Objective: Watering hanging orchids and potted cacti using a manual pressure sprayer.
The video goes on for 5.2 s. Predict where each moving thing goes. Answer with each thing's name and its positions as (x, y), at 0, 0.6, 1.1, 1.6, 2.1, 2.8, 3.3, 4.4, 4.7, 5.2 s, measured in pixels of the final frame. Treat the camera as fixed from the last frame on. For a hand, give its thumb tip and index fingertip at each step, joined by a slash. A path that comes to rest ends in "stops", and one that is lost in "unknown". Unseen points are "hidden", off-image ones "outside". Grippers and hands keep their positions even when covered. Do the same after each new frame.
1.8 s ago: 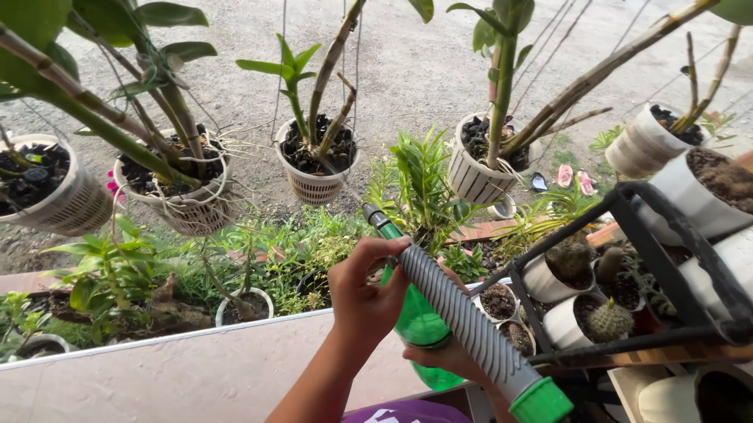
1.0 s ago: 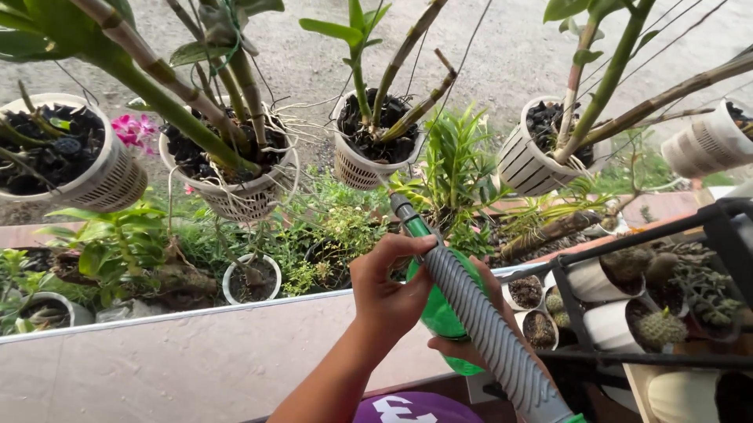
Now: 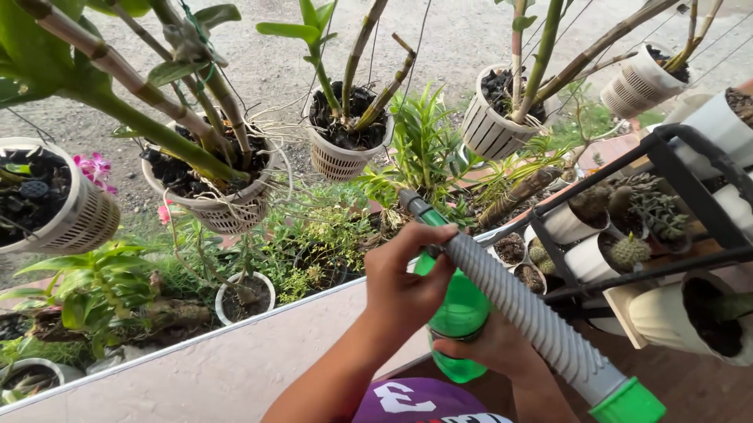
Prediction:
pump sprayer with green bottle: (482, 284) (496, 266) (512, 255) (501, 265) (501, 264) (498, 254) (507, 240) (532, 230) (620, 218) (658, 199)
left hand: (454, 250)/(450, 230) (479, 233)/(479, 213) (498, 225)/(496, 205) (483, 238)/(480, 219) (480, 238)/(475, 221) (477, 231)/(475, 211) (497, 208)/(498, 192) (513, 203)/(530, 184) (612, 206)/(659, 181) (650, 174)/(683, 161)
right hand: (442, 348)/(464, 283) (453, 325)/(460, 272) (468, 314)/(471, 274) (465, 327)/(468, 259) (469, 326)/(482, 243) (455, 313)/(470, 231) (451, 295)/(463, 215) (465, 285)/(491, 195) (491, 230)/(525, 177) (511, 236)/(564, 171)

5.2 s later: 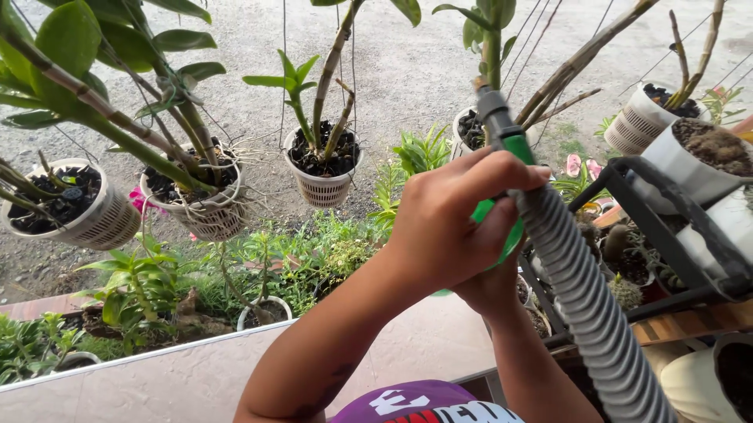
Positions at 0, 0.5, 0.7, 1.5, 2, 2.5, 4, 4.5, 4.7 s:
pump sprayer with green bottle: (544, 229) (564, 237) (570, 231) (591, 217) (488, 211) (473, 209) (537, 236) (531, 249) (525, 248)
left hand: (508, 202)/(524, 188) (536, 210)/(562, 196) (550, 205)/(573, 192) (568, 186)/(602, 163) (495, 156)/(492, 136) (485, 153)/(483, 132) (524, 192)/(541, 172) (528, 207)/(544, 189) (516, 214)/(538, 198)
right hand: (428, 264)/(480, 202) (441, 261)/(502, 191) (450, 254)/(513, 187) (464, 246)/(549, 181) (446, 239)/(541, 187) (437, 243)/(534, 194) (462, 268)/(512, 215) (469, 278)/(493, 250) (452, 274)/(509, 226)

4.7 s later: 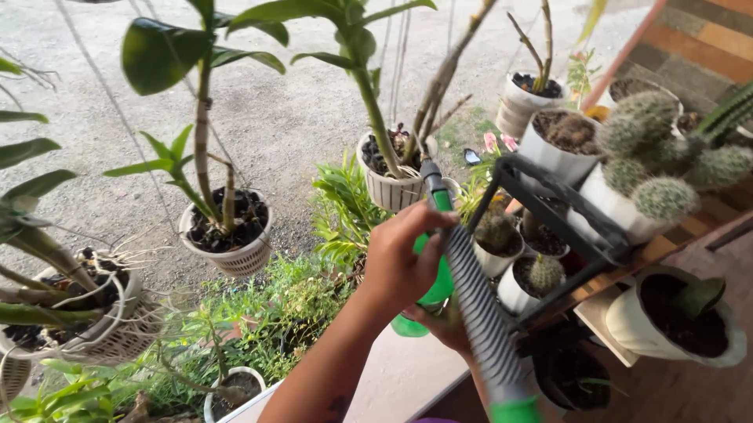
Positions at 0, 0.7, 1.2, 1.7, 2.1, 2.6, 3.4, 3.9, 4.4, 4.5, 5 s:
pump sprayer with green bottle: (456, 264) (340, 279) (334, 282) (329, 283) (338, 287) (326, 289) (455, 264) (482, 228) (492, 215) stops
left hand: (436, 239)/(448, 221) (322, 252)/(304, 236) (312, 258)/(293, 240) (305, 254)/(285, 238) (320, 262)/(302, 241) (298, 272)/(270, 255) (436, 234)/(439, 221) (473, 199)/(483, 181) (482, 184)/(496, 166) stops
right hand: (400, 307)/(439, 241) (355, 315)/(400, 249) (352, 317)/(396, 253) (345, 311)/(388, 242) (363, 322)/(407, 253) (356, 323)/(397, 245) (419, 304)/(454, 224) (431, 279)/(437, 225) (432, 264)/(450, 200) (433, 263)/(445, 203) (431, 259)/(446, 199)

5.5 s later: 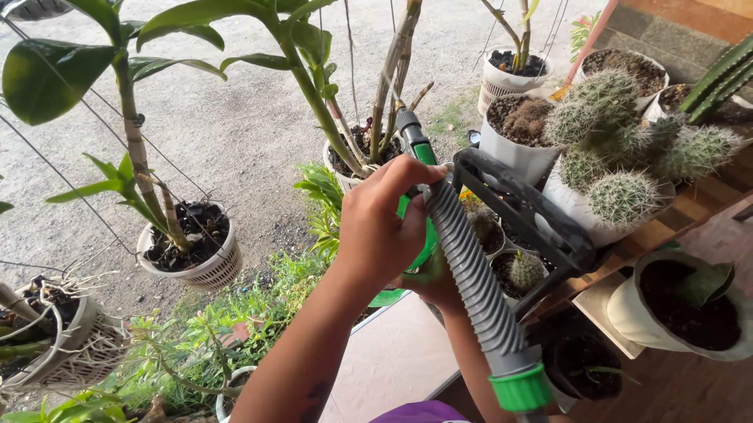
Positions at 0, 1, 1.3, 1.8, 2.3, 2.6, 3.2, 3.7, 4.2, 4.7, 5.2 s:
pump sprayer with green bottle: (447, 226) (406, 258) (345, 315) (324, 311) (332, 321) (328, 318) (326, 316) (346, 315) (351, 306) (321, 307) (359, 321)
left hand: (418, 196)/(430, 177) (394, 246)/(344, 200) (346, 267)/(335, 272) (338, 259)/(330, 267) (350, 264)/(338, 268) (341, 264)/(331, 267) (332, 261)/(328, 267) (345, 271)/(348, 269) (333, 278)/(323, 259) (299, 283)/(285, 262) (343, 291)/(331, 268)
right hand: (382, 279)/(407, 204) (364, 318)/(386, 233) (409, 336)/(400, 282) (369, 394)/(382, 401) (337, 355)/(351, 365) (332, 356)/(343, 365) (345, 364)/(358, 375) (371, 387)/(402, 302) (403, 382)/(416, 302) (381, 392)/(391, 305) (411, 416)/(436, 326)

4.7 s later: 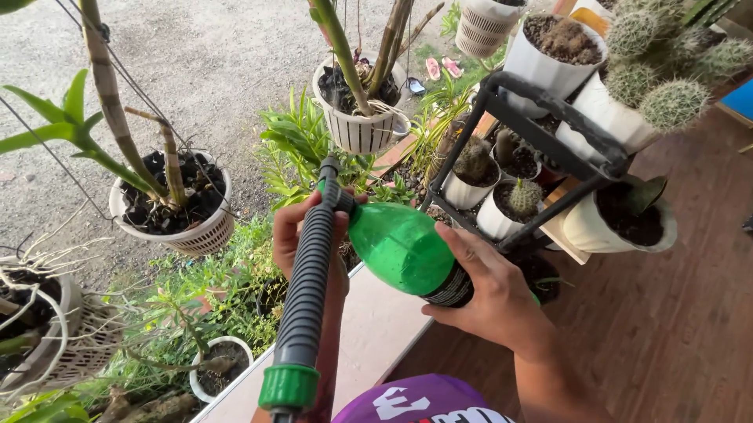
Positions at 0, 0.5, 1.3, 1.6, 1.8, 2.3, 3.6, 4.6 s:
pump sprayer with green bottle: (365, 237) (403, 247) (396, 247) (372, 232) (361, 228) (378, 223) (405, 240) (400, 237)
left hand: (341, 215)/(318, 197) (384, 219)/(366, 199) (377, 220)/(359, 202) (354, 211)/(330, 191) (339, 206)/(313, 187) (363, 198)/(339, 179) (389, 217)/(367, 195) (383, 216)/(361, 198)
right hand: (426, 309)/(441, 224) (457, 324)/(484, 237) (456, 324)/(477, 234) (438, 308)/(456, 218) (429, 304)/(441, 211) (443, 300)/(465, 208) (462, 317)/(486, 229) (458, 308)/(481, 222)

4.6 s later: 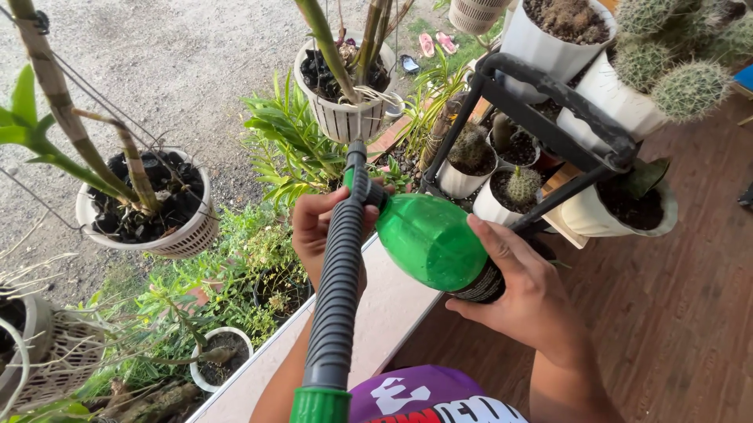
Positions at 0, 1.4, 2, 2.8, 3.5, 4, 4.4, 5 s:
pump sprayer with green bottle: (388, 233) (361, 243) (383, 238) (346, 248) (366, 243) (385, 240) (365, 246) (352, 232)
left hand: (370, 211)/(345, 192) (338, 222)/(306, 208) (362, 215)/(335, 198) (323, 229)/(293, 212) (344, 217)/(317, 201) (367, 212)/(341, 193) (345, 220)/(320, 202) (325, 212)/(293, 194)
right hand: (451, 303)/(474, 215) (433, 312)/(450, 223) (447, 316)/(470, 224) (420, 320)/(429, 227) (436, 316)/(458, 226) (446, 318)/(472, 224) (429, 320)/(452, 229) (425, 303)/(444, 213)

